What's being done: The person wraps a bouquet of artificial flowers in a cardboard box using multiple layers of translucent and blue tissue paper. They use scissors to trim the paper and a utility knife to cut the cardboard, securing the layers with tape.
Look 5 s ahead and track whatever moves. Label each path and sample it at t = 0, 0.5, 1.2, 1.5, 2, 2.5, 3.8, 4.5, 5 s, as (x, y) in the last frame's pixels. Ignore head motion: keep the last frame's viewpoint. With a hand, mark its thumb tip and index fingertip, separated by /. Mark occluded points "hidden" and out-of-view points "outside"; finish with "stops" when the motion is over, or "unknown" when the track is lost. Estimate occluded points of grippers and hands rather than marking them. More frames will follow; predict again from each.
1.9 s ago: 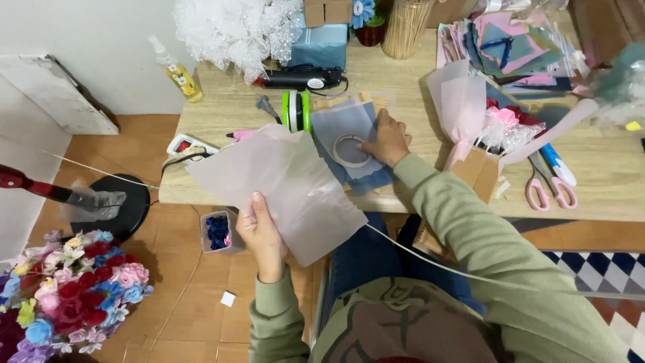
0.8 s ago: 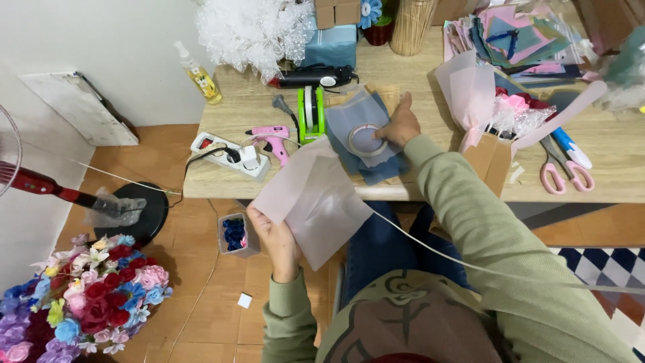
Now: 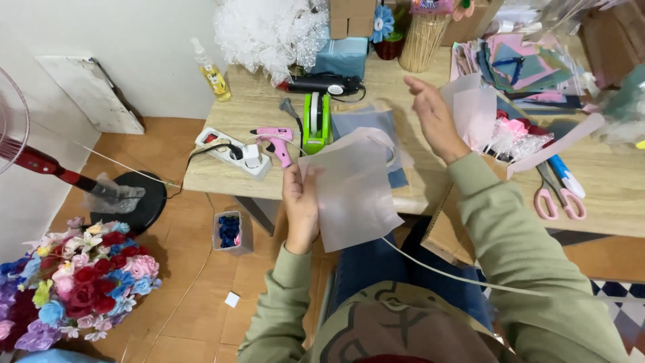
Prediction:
large translucent pink wrapping sheet: (351, 192) (403, 81) (443, 111) (489, 88) (436, 99) (389, 135) (290, 185) (305, 187) (305, 184)
stack of blue and translucent sheets: (365, 129) (365, 129) (365, 129) (365, 129) (365, 129) hidden (367, 143) (364, 139) (371, 140)
left hand: (313, 169)/(313, 166) (364, 167)/(356, 144) (368, 125)/(374, 126) (403, 137)/(402, 134) (386, 156)/(387, 160) (362, 130)/(367, 130) (266, 186)/(269, 184) (280, 187)/(284, 186) (277, 182)/(284, 182)
right hand: (421, 92)/(406, 77) (458, 80)/(461, 75) (526, 114)/(516, 116) (421, 150)/(428, 172) (500, 101)/(494, 100) (434, 86)/(422, 93) (380, 146)/(408, 116) (378, 146)/(390, 127) (380, 141)/(400, 117)

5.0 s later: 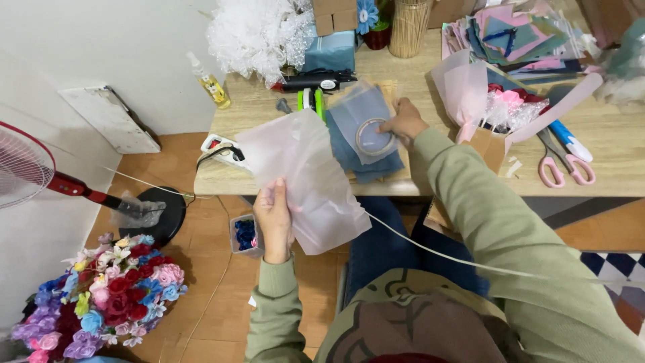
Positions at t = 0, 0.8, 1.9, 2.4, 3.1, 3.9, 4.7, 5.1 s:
large translucent pink wrapping sheet: (304, 179) (373, 135) hidden hidden hidden hidden hidden hidden
roll of clear tape: (375, 137) (481, 48) (375, 134) stops
stack of blue and translucent sheets: (367, 131) (462, 39) (364, 126) stops
flower bouquet in cardboard box: (496, 129) (496, 129) (496, 129) (496, 129) (490, 137) (472, 153) stops
blue and white utility knife: (569, 140) (569, 140) (569, 140) (569, 140) (569, 140) (556, 127) (499, 152) (489, 154)
left hand: (278, 180)/(284, 179) (347, 127)/(347, 124) (381, 187)/(384, 166) (418, 174)/(416, 163) (491, 208)/(482, 181) (477, 152)/(468, 153) (464, 156)/(462, 150) (458, 156)/(457, 154)
right hand: (376, 131)/(395, 105) (480, 36)/(494, 6) (377, 120)/(400, 91) (568, 108)/(572, 94) (499, 176)/(511, 156) (555, 142)/(562, 124) (499, 166)/(493, 147) (487, 168)/(483, 152)

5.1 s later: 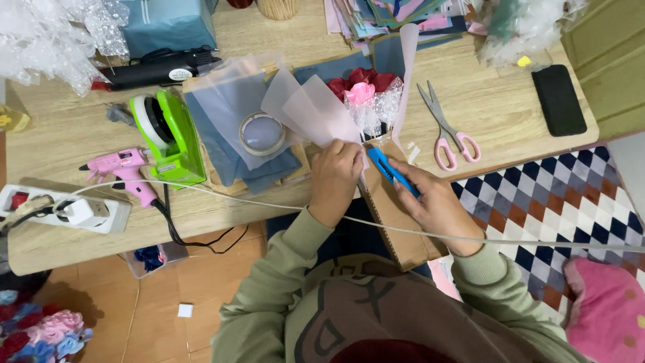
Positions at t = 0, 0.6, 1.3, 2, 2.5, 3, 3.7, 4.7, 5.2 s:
flower bouquet in cardboard box: (375, 137) (375, 137) (375, 137) (375, 137) (375, 137) (383, 133) (382, 136) (401, 130) (401, 130)
small translucent pink wrapping sheet: (319, 113) (319, 113) (319, 113) (319, 113) (324, 108) (325, 117) (329, 135) (334, 129) (319, 98)
blue and white utility knife: (393, 172) (389, 175) (395, 181) (479, 123) stops
left hand: (361, 155)/(360, 153) (360, 155)/(358, 154) (359, 155)/(358, 154) (352, 152)/(358, 156) (384, 159)/(361, 150) (338, 151)/(333, 145) (354, 175)/(343, 155) (323, 144)/(326, 145) (251, 158)/(255, 154)
right hand: (393, 183)/(387, 161) (388, 189)/(384, 165) (395, 191)/(388, 170) (477, 131)/(485, 114) (383, 170)/(386, 152) (398, 160)/(389, 151) (369, 165)/(362, 150) (369, 163)/(365, 139) (373, 146)/(381, 114)

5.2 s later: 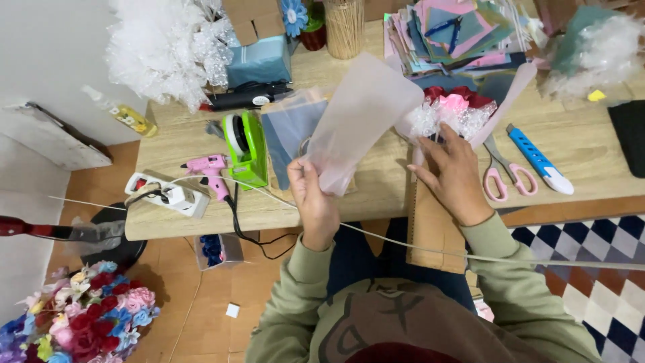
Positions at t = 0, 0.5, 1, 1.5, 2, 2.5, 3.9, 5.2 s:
roll of clear tape: (312, 151) (312, 151) (312, 151) (323, 143) (334, 135) (344, 127) (308, 143) (308, 143)
small translucent pink wrapping sheet: (361, 119) (427, 160) (393, 151) (333, 143) (305, 113) (303, 130) stops
left hand: (300, 163)/(304, 161) (366, 183)/(366, 181) (361, 163)/(363, 171) (295, 162)/(299, 170) (282, 135)/(273, 126) (286, 148)/(270, 132) (409, 165)/(396, 158) (395, 146)/(399, 150)
right hand: (409, 165)/(419, 138) (438, 150)/(442, 143) (410, 139)/(410, 139) (384, 126)/(389, 128) (311, 161)/(319, 146) (350, 140)/(349, 137) (451, 170)/(479, 150) (453, 188)/(460, 164)

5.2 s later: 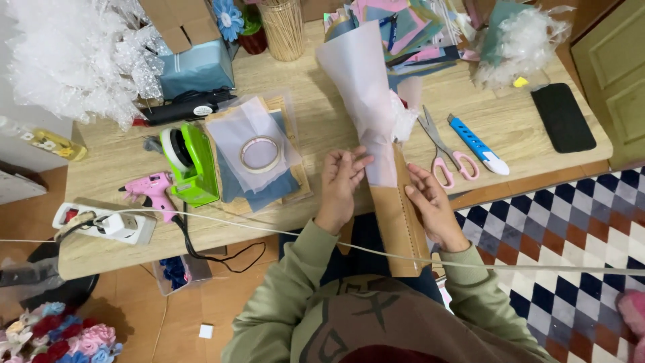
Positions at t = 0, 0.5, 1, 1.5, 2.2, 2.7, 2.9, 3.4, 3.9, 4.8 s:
flower bouquet in cardboard box: (385, 146) (403, 158) (427, 148) (411, 133) (364, 132) stops
left hand: (346, 153)/(350, 156) (368, 170)/(372, 172) (307, 159)/(315, 165) (302, 168)/(305, 166) (378, 189)/(376, 175) (405, 200)/(407, 170) (403, 196)/(396, 161) (366, 173)/(364, 155) (357, 173)/(358, 159) (353, 166)/(351, 168)
right hand: (406, 188)/(410, 163) (412, 188)/(413, 158) (453, 172)/(415, 173) (401, 164)/(441, 120) (392, 193)/(386, 175) (404, 206)/(401, 185) (412, 187)/(411, 172) (530, 14)/outside outside (436, 170)/(454, 152)

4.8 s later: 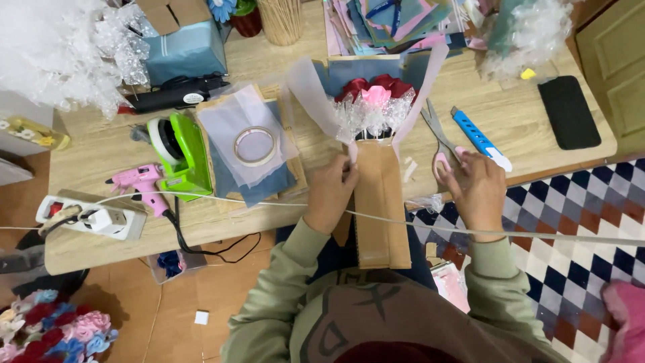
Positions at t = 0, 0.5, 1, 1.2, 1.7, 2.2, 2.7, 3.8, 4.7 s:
pink-handled scissors: (443, 144) (443, 144) (446, 147) (446, 153) (462, 175) (403, 200) (399, 201) (384, 202) (397, 194)
right hand: (440, 171)/(460, 154) (457, 151)/(472, 139) (438, 174)/(465, 161) (441, 184)/(465, 170) (454, 215)/(475, 211) (401, 241)/(427, 219) (394, 241)/(423, 219) (382, 232)/(401, 222) (398, 228)/(415, 215)

